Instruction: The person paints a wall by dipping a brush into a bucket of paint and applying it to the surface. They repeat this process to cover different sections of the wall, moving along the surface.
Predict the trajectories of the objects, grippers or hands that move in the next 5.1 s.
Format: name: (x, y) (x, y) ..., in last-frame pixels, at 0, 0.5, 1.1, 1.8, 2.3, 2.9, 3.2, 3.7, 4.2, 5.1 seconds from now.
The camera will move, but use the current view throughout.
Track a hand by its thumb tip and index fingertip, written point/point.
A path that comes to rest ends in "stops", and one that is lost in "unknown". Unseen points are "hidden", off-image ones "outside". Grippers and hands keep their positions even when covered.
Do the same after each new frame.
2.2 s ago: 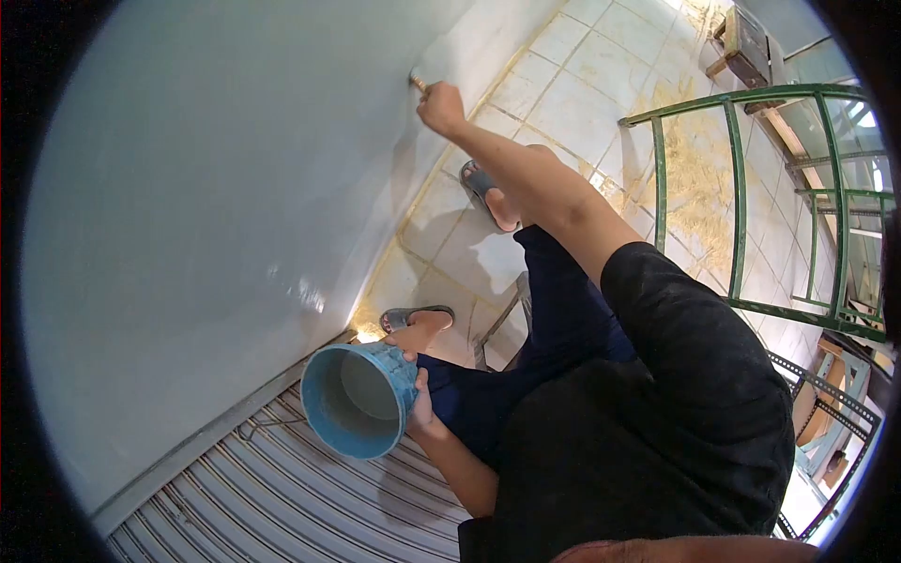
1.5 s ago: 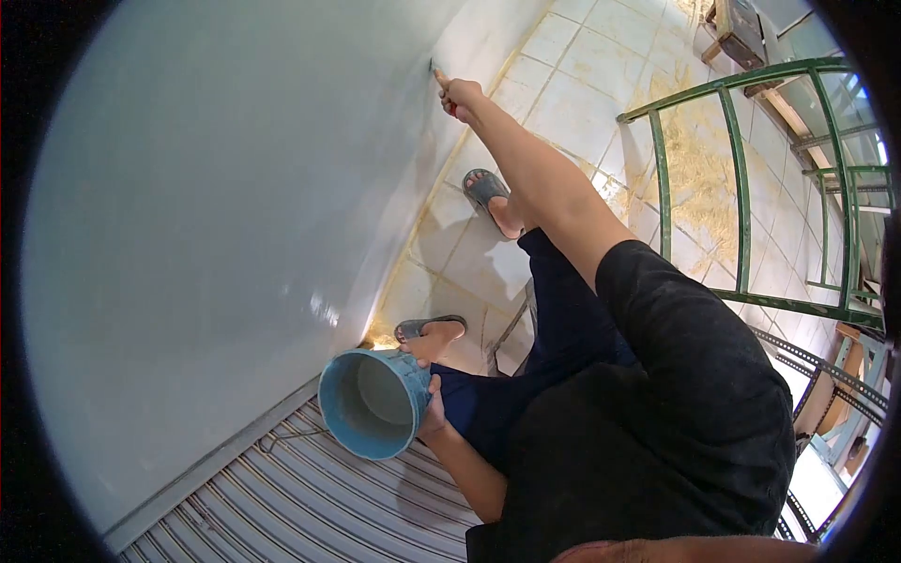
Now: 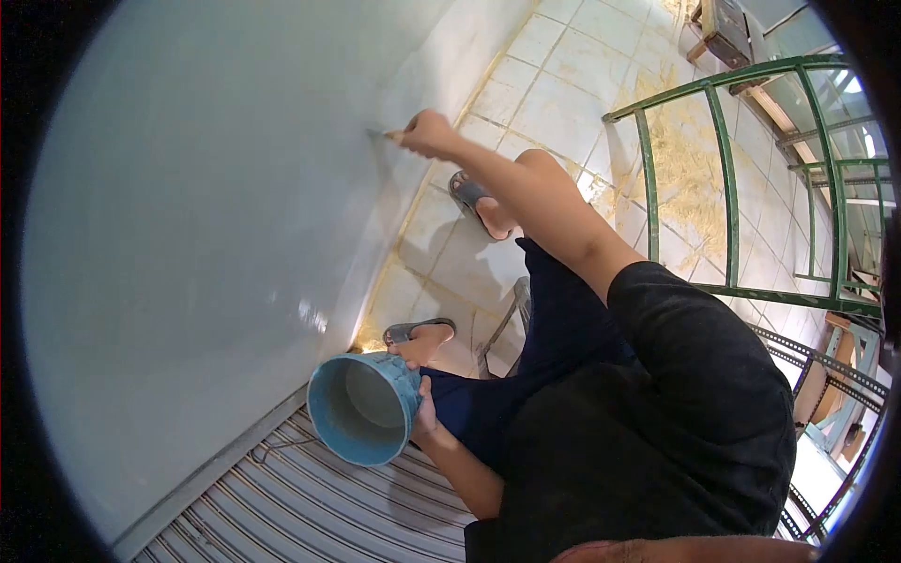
blue plastic paint bucket: (362, 408) (361, 411) (369, 394) (358, 403) (360, 397) (363, 397) (364, 390) (372, 380) (367, 384) (368, 424)
wooden paintbrush with red tip: (396, 137) (398, 98) (394, 102) (424, 63) (394, 137) (426, 74) (411, 108) (460, 52) (419, 92) (394, 136)
left hand: (364, 409)/(367, 360) (364, 415)/(366, 364) (371, 398)/(377, 347) (358, 400)/(365, 353) (362, 400)/(368, 348) (364, 401)/(371, 349) (369, 392)/(377, 340) (373, 378)/(385, 330) (370, 375)/(381, 331) (365, 423)/(366, 380)
right hand: (395, 134)/(408, 139) (394, 99)/(399, 110) (396, 105)/(399, 104) (421, 61)/(425, 57) (397, 134)/(403, 137) (422, 74)/(423, 72) (408, 111)/(408, 110) (453, 55)/(457, 57) (415, 93)/(419, 103) (398, 148)/(401, 152)

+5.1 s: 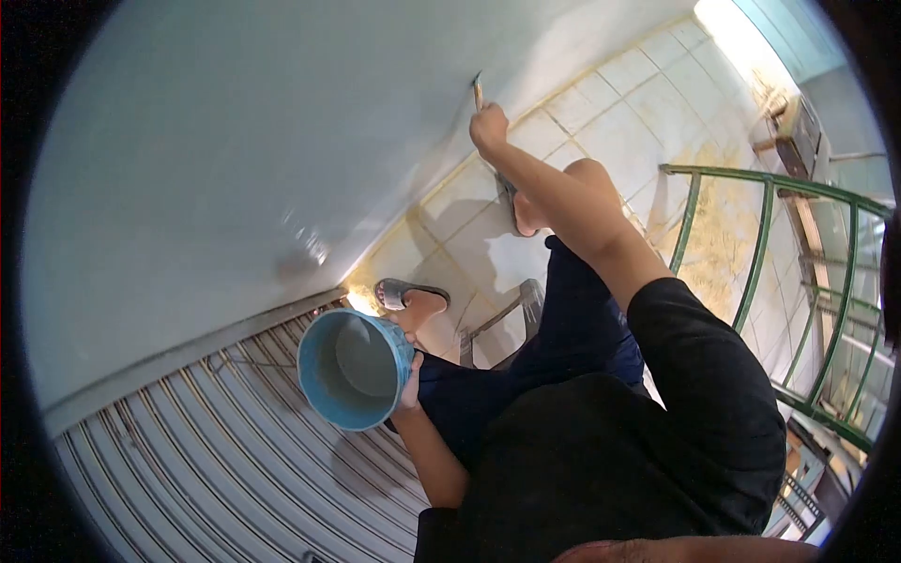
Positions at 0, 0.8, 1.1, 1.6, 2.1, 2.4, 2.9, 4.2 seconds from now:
blue plastic paint bucket: (353, 369) (366, 370) (362, 382) (361, 385) (364, 386) (365, 384) (362, 389) (369, 381)
wooden paintbrush with red tip: (479, 97) (334, 333) (322, 427) (335, 414) (332, 425) (337, 413) (323, 434) (375, 460)
left hand: (350, 367)/(367, 323) (333, 405)/(333, 374) (327, 411)/(327, 386) (329, 408)/(331, 383) (329, 410)/(331, 383) (330, 409)/(329, 384) (326, 412)/(327, 389) (340, 403)/(356, 360)
right hand: (478, 110)/(478, 115) (353, 355)/(357, 328) (337, 425)/(324, 421) (344, 408)/(343, 407) (338, 422)/(343, 415) (353, 413)/(354, 409) (338, 433)/(320, 435) (371, 472)/(375, 456)

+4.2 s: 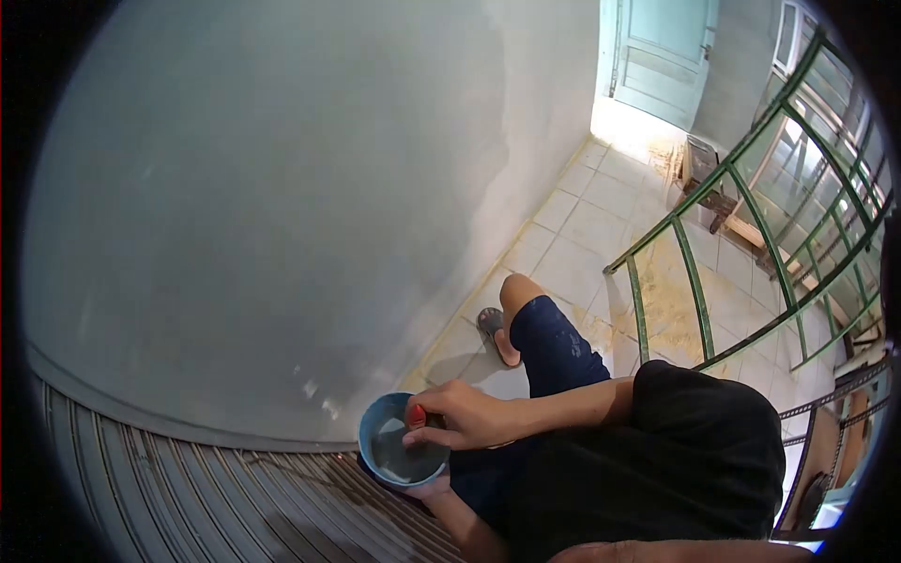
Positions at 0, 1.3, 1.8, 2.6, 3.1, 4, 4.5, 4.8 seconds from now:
blue plastic paint bucket: (403, 441) (483, 377) (502, 300) (515, 250) (510, 249) (505, 259) (476, 253) (459, 251)
wooden paintbrush with red tip: (417, 426) (545, 331) (563, 257) (548, 209) (536, 220) (534, 224) (533, 204) (523, 201)
left hand: (378, 461)/(390, 424) (455, 395)/(488, 358) (470, 301)/(500, 284) (470, 245)/(496, 239) (469, 244)/(492, 241) (464, 258)/(487, 248) (463, 247)/(489, 240) (456, 242)/(473, 231)
right hand: (414, 439)/(417, 423) (550, 324)/(552, 322) (583, 260)/(581, 255) (576, 217)/(570, 209) (563, 227)/(556, 217) (550, 219)/(546, 229) (539, 207)/(534, 207) (523, 204)/(523, 206)

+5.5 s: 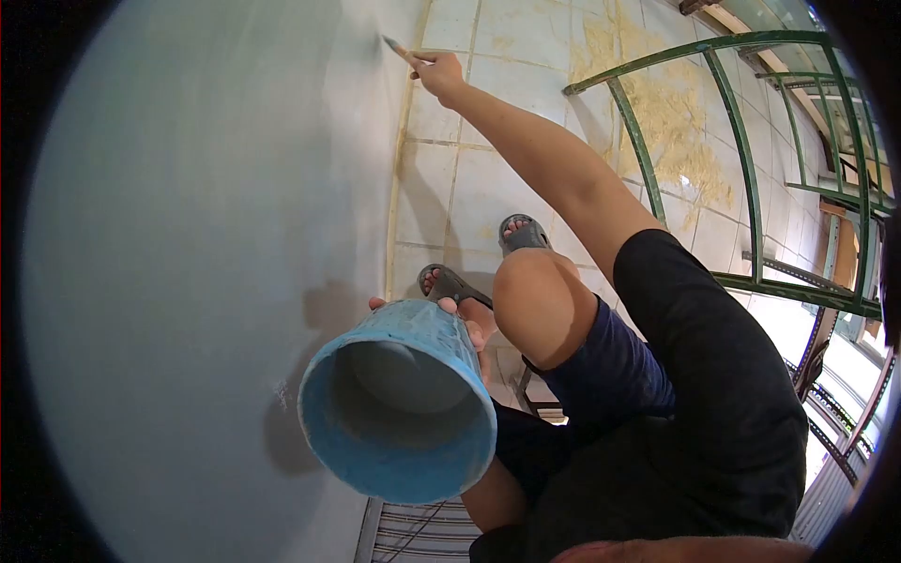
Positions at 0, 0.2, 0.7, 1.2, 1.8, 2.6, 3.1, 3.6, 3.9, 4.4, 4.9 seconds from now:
blue plastic paint bucket: (398, 403) (394, 413) (402, 416) (395, 425) (407, 422) (434, 416) (411, 424) (433, 414) (434, 411) (430, 418) (454, 416)
wooden paintbrush with red tip: (408, 56) (378, 128) (375, 108) (377, 81) (375, 67) (378, 229) outside (365, 183) (358, 61) (352, 46) (351, 89)
left hand: (367, 363)/(376, 302) (361, 362)/(371, 300) (368, 358)/(375, 302) (372, 366)/(386, 313) (376, 371)/(393, 310) (399, 362)/(412, 302) (386, 373)/(400, 309) (383, 334)/(488, 306) (388, 365)/(441, 297) (407, 372)/(413, 298) (398, 348)/(495, 294)
right hand: (409, 64)/(409, 62) (392, 137)/(383, 135) (393, 107)/(384, 102) (386, 88)/(381, 84) (386, 68)/(385, 67) (390, 214)/(384, 217) (403, 4)/(403, 3) (384, 166)/(376, 164) (371, 57)/(369, 52) (362, 61)/(359, 58) (368, 85)/(361, 79)

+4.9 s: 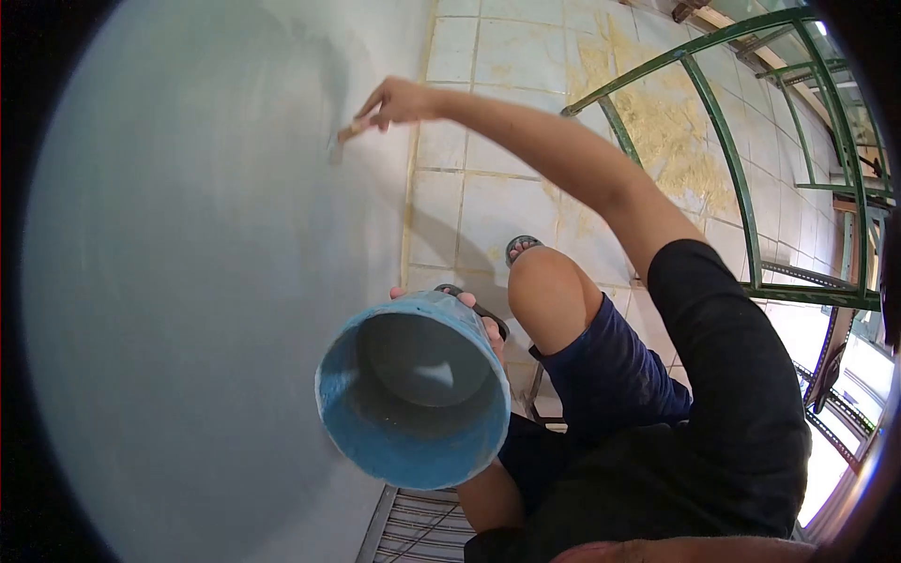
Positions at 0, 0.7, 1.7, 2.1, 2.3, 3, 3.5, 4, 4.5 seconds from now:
blue plastic paint bucket: (412, 391) (351, 426) (338, 437) (347, 437) (340, 441) (339, 428) (340, 434) (338, 439) (346, 444)
wooden paintbrush with red tip: (352, 131) (354, 219) (361, 103) (385, 257) (389, 146) (387, 176) (388, 181) (378, 176) (370, 209)
left hand: (375, 337)/(442, 293) (338, 418)/(339, 338) (323, 417)/(323, 351) (334, 425)/(330, 355) (328, 424)/(322, 362) (325, 398)/(323, 349) (328, 414)/(323, 356) (325, 416)/(318, 359) (333, 427)/(324, 370)
right hand: (365, 127)/(361, 121) (382, 223)/(374, 225) (360, 112)/(365, 119) (401, 249)/(390, 246) (403, 150)/(397, 143) (393, 187)/(393, 193) (404, 181)/(393, 178) (383, 185)/(387, 193) (385, 208)/(374, 204)

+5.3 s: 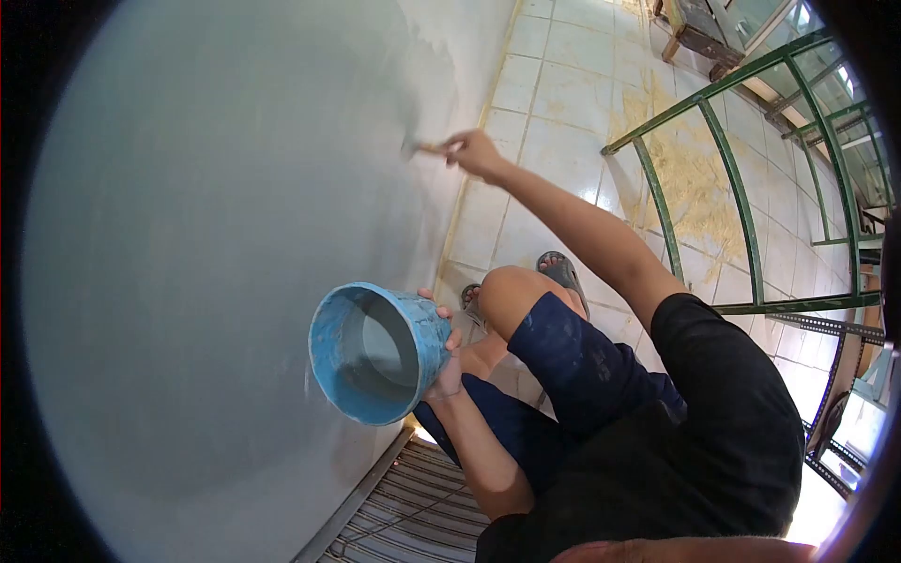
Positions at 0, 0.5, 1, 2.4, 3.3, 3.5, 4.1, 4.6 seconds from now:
blue plastic paint bucket: (377, 352) (379, 354) (380, 346) (465, 299) hidden hidden hidden hidden
wooden paintbrush with red tip: (429, 148) (401, 241) (433, 135) (652, 262) hidden hidden hidden hidden
left hand: (374, 355)/(386, 302) (375, 357)/(389, 299) (376, 352)/(391, 294) (427, 220)/(569, 194) unknown
right hand: (439, 163)/(436, 159) (414, 241)/(410, 236) (439, 151)/(437, 147) (644, 248)/(651, 274) unknown

